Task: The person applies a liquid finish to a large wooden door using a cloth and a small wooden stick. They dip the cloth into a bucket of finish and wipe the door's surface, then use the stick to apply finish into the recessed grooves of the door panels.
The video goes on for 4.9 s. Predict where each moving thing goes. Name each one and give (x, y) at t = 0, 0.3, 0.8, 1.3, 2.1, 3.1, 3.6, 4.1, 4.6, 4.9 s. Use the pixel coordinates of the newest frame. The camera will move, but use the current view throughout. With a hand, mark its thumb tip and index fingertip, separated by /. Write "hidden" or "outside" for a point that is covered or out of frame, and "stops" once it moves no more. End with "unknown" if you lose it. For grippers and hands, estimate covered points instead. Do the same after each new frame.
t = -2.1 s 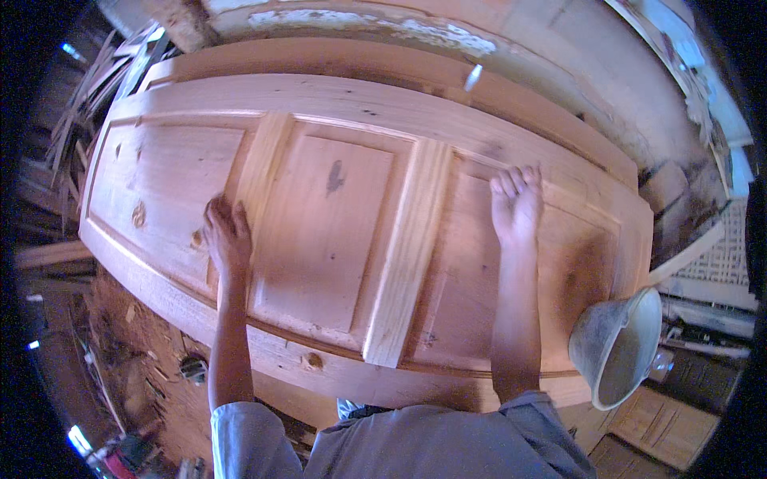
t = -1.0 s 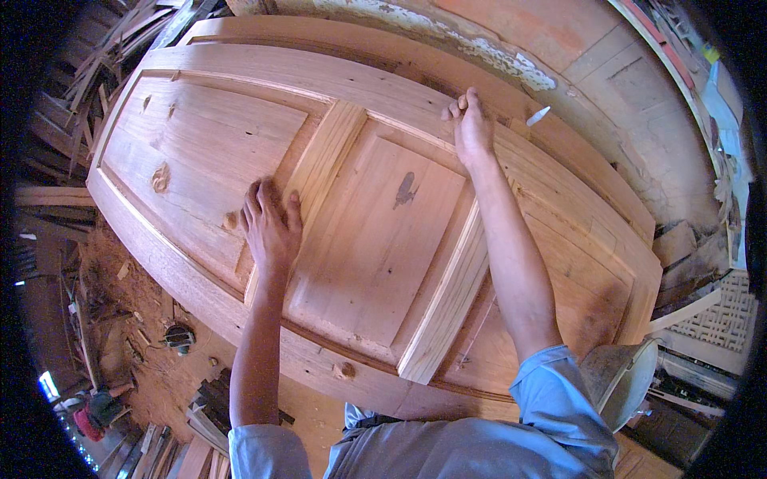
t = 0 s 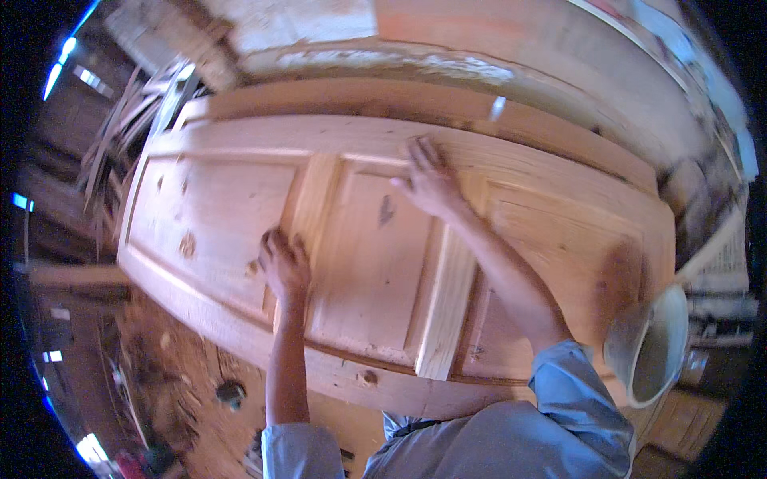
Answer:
left hand: (296, 239)/(275, 229) (280, 238)/(266, 233) (277, 232)/(268, 211) (267, 225)/(260, 209) (272, 227)/(256, 217) (225, 383)/(224, 365) (315, 387)/(313, 378) (320, 380)/(312, 369) stops
right hand: (395, 179)/(412, 143) (465, 215)/(491, 179) (618, 319)/(621, 313) (593, 325)/(599, 312) (582, 340)/(584, 330) (695, 310)/(689, 312) (337, 343)/(347, 367) (328, 339)/(335, 361) (324, 349)/(337, 368) (301, 314)/(308, 336)

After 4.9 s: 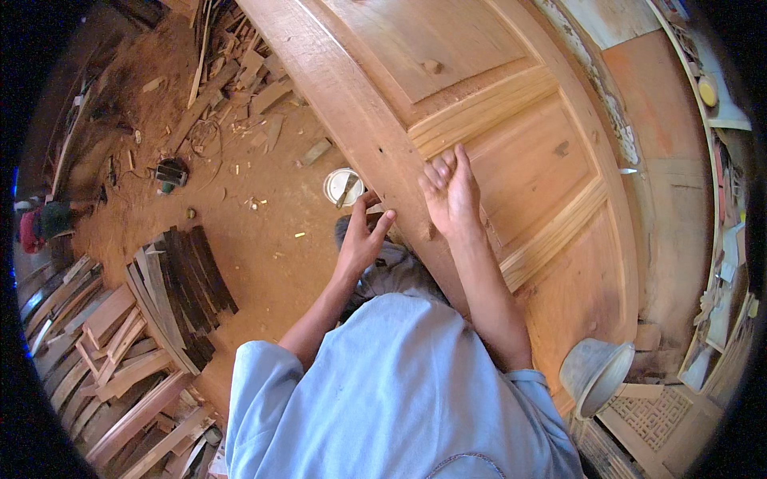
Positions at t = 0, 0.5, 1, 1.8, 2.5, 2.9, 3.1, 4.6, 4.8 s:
left hand: (392, 212)/(378, 194) (394, 212)/(380, 195) (320, 181)/(335, 164) (323, 186)/(321, 183) (321, 187)/(319, 185) (323, 177)/(326, 170) (323, 170)/(333, 164) (621, 300)/(626, 279) (608, 350)/(611, 329)
right hand: (463, 143)/(451, 166) (411, 97)/(400, 117) (562, 151)/(561, 162) (611, 101)/(602, 105) (572, 47)/(562, 52) (602, 140)/(600, 145) (610, 201)/(607, 206) (536, 351)/(531, 364) (533, 377)/(525, 387)

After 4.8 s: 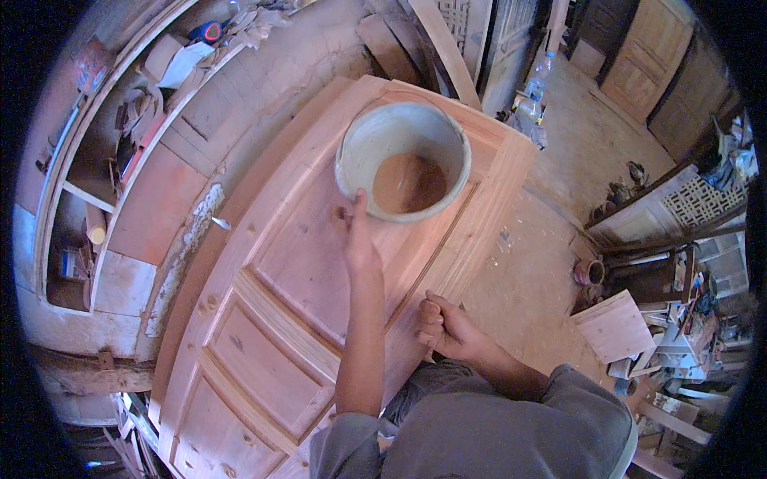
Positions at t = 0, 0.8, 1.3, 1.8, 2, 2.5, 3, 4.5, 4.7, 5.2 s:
pale plastic bucket with wire handle: (403, 162) (307, 375) (310, 346) (303, 348) (304, 347) (304, 325) (325, 270) (320, 266) stops
left hand: (358, 202)/(342, 196) (342, 426)/(324, 425) (325, 410)/(316, 409) (316, 407)/(303, 409) (315, 408)/(303, 409) (315, 387)/(303, 383) (347, 309)/(326, 326) (388, 335)/(390, 325) (384, 357)/(385, 346) (328, 442)/(328, 437)
right hand: (430, 291)/(438, 312) (453, 188)/(469, 194) (453, 193)/(468, 198) (433, 234)/(451, 243) (434, 229)/(454, 238) (457, 207)/(466, 210) (449, 169)/(458, 173) (418, 172)/(433, 176) (359, 177)/(379, 186) (324, 222)/(339, 227)

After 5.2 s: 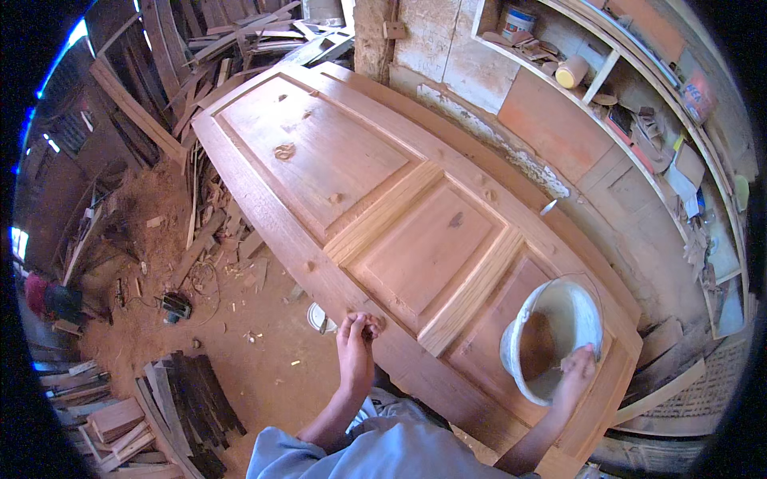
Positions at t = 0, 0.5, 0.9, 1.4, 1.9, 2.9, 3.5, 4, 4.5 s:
pale plastic bucket with wire handle: (552, 340) (552, 340) (552, 340) (553, 352) (553, 357) (527, 322) (543, 337) (543, 337) (536, 335)
flat wooden stick: hidden hidden hidden hidden hidden (605, 424) (604, 423) (623, 410) (595, 428)
left hand: (361, 318)/(367, 320) (338, 275)/(343, 276) (333, 261)/(339, 262) (343, 268)/(349, 269) (365, 285)/(372, 286) (468, 341)/(461, 320) (441, 414)/(444, 403) (464, 410)/(463, 399) (496, 353)/(488, 323)
right hand: (581, 348)/(573, 358) (573, 351)/(573, 351) (580, 377)/(607, 378) (580, 395)/(593, 396) (576, 399)/(584, 402) (587, 438)/(587, 440) (587, 437)/(592, 433) (602, 438)/(604, 438) (585, 445)/(578, 436)

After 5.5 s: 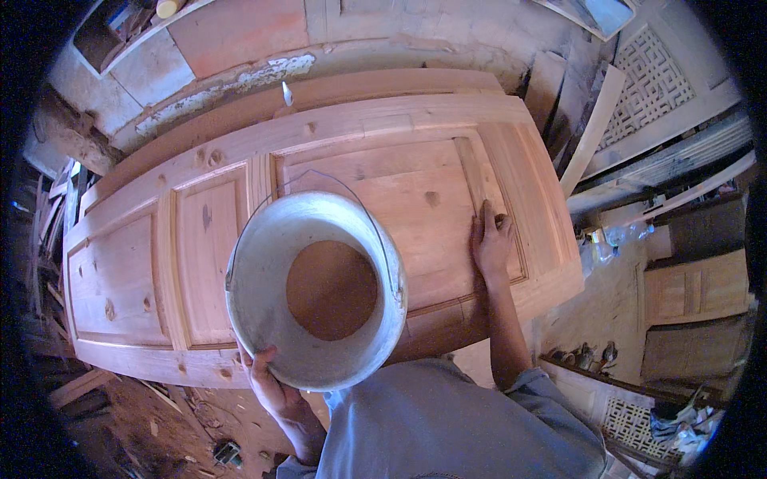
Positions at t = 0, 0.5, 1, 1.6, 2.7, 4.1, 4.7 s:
pale plastic bucket with wire handle: (316, 291) (288, 287) (298, 287) (296, 287) (296, 293) (274, 301) (222, 306)
flat wooden stick: (479, 198) (449, 230) (452, 226) (445, 229) (458, 212) (463, 193) (424, 239)
left hand: (270, 355)/(249, 323) (241, 357)/(231, 334) (255, 356)/(240, 329) (254, 355)/(235, 326) (257, 367)/(235, 339) (248, 380)/(229, 355) (222, 388)/(194, 371)
right hand: (476, 222)/(489, 203) (459, 267)/(461, 242) (466, 258)/(468, 233) (456, 263)/(461, 239) (475, 247)/(479, 224) (460, 196)/(472, 167) (446, 206)/(473, 185)

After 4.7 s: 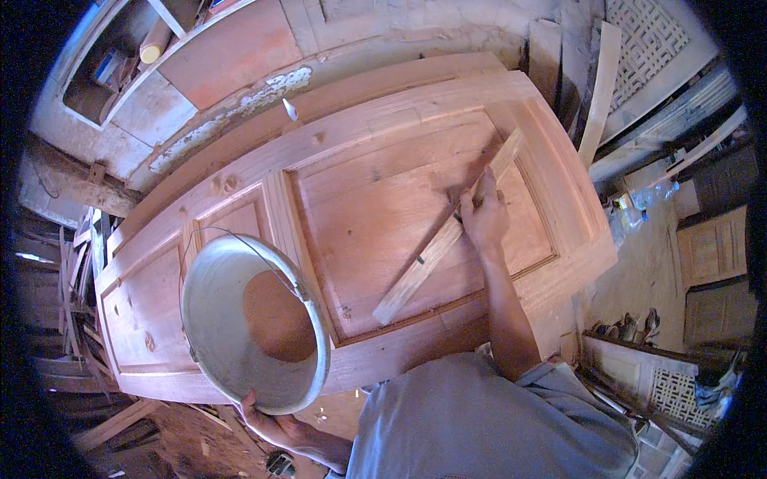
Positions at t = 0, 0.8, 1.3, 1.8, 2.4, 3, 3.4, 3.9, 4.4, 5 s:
pale plastic bucket with wire handle: (255, 323) (258, 313) (265, 312) (271, 300) (264, 315) (275, 310) (279, 303) (283, 307) (276, 312) (264, 304)
flat wooden stick: (449, 230) (430, 230) (458, 244) (443, 231) (435, 234) (462, 248) (450, 238) (435, 242) (432, 243) (438, 263)
left hand: (265, 402)/(235, 388) (259, 392)/(234, 376) (264, 389)/(244, 378) (260, 378)/(248, 368) (255, 390)/(235, 373) (263, 392)/(248, 376) (261, 376)/(245, 358) (265, 384)/(248, 366) (261, 385)/(244, 373) (274, 392)/(254, 378)
right hand: (467, 193)/(490, 167) (439, 196)/(467, 176) (455, 208)/(481, 188) (441, 190)/(467, 173) (429, 195)/(451, 176) (466, 207)/(485, 189) (462, 209)/(475, 191) (452, 248)/(435, 223) (475, 216)/(462, 193) (490, 242)/(487, 228)

